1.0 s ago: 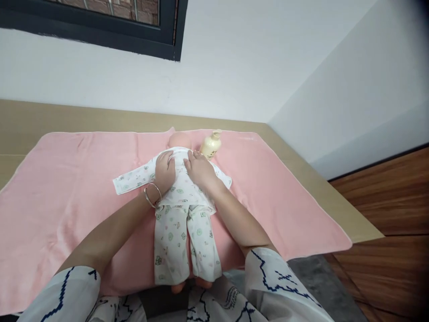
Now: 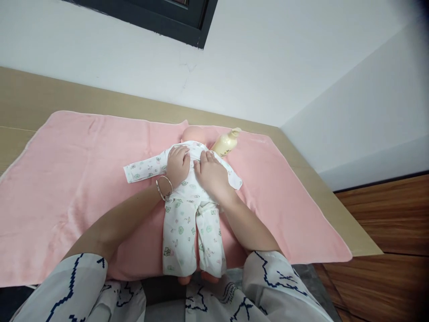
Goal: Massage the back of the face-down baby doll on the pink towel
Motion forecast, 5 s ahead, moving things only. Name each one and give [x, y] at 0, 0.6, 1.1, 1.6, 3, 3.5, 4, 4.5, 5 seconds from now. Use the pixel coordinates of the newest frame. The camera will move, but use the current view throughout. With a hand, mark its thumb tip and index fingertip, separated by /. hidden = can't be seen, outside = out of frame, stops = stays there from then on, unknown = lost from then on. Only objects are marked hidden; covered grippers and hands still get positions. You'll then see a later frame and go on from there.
baby doll in white patterned pajamas: [191, 186] [195, 189] [195, 189] [195, 190] [204, 189] stops
left hand: [187, 154]/[192, 152] [190, 158]/[193, 153] [190, 155]/[189, 150] [188, 156]/[189, 150] [190, 154]/[188, 146] [190, 155]/[192, 150] [196, 159]/[194, 152] [194, 158]/[191, 152] [189, 155]/[187, 159]
right hand: [196, 161]/[201, 151] [200, 155]/[198, 155] [198, 160]/[197, 157] [196, 162]/[197, 155] [195, 155]/[199, 144] [202, 153]/[203, 153] [198, 154]/[199, 148] [201, 156]/[196, 156] [201, 162]/[197, 156]

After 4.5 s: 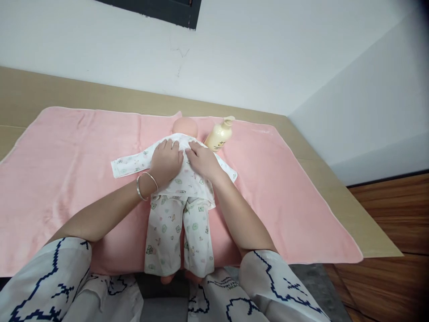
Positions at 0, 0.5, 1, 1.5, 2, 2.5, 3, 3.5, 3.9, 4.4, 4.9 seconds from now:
left hand: [181, 151]/[179, 145] [176, 148]/[176, 153] [178, 149]/[179, 142] [183, 155]/[182, 150] [184, 160]/[184, 150] [183, 152]/[184, 146] [182, 159]/[186, 149] [179, 151]/[182, 142] stops
right hand: [188, 149]/[184, 150] [188, 156]/[185, 149] [189, 151]/[190, 141] [189, 150]/[190, 138] [190, 149]/[184, 150] [190, 153]/[185, 155] [189, 151]/[188, 146] [185, 152]/[186, 143] [186, 149]/[187, 141] [187, 153]/[185, 146] [187, 151]/[185, 146]

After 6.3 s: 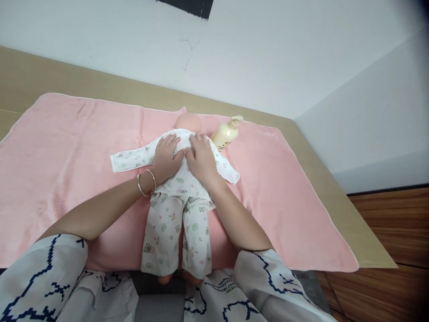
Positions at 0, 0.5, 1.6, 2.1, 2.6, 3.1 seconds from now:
left hand: [182, 150]/[182, 140] [181, 149]/[181, 140] [199, 126]/[204, 120] [216, 101]/[224, 105] [186, 123]/[198, 122] [167, 119]/[189, 117]
right hand: [191, 147]/[194, 133] [188, 150]/[187, 135] [233, 129]/[241, 104] [227, 136]/[231, 114] [222, 139]/[230, 115] [210, 139]/[221, 120]

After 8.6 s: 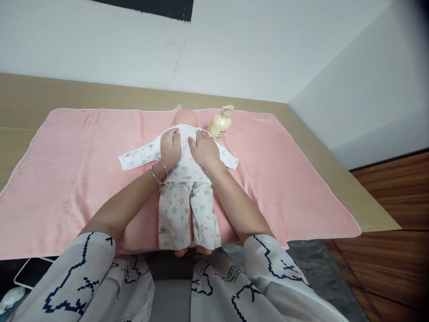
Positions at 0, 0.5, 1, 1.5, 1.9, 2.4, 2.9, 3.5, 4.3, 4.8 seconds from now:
left hand: [176, 132]/[181, 132] [178, 136]/[181, 132] [182, 137]/[183, 133] [184, 139]/[181, 131] [185, 143]/[181, 133] [185, 143]/[186, 140] [185, 143]/[186, 139] [186, 144]/[188, 142] [186, 142]/[188, 139] [200, 106]/[212, 105]
right hand: [190, 138]/[197, 130] [189, 141]/[194, 132] [186, 141]/[181, 133] [190, 139]/[187, 135] [191, 139]/[191, 137] [190, 140]/[192, 135] [190, 141]/[190, 131] [191, 138]/[191, 132] [189, 140]/[191, 131] [226, 117]/[229, 97]

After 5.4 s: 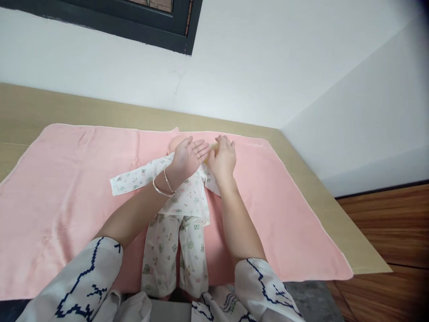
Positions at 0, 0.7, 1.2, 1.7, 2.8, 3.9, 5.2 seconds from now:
left hand: [192, 137]/[206, 138] [172, 148]/[186, 147] [170, 149]/[185, 146] [180, 159]/[192, 149] [196, 171]/[204, 155] [184, 169]/[193, 152] [183, 174]/[185, 143]
right hand: [216, 152]/[214, 139] [205, 153]/[213, 137] [185, 160]/[189, 143] [181, 171]/[187, 142] [203, 169]/[202, 150] [183, 193]/[193, 151] unknown

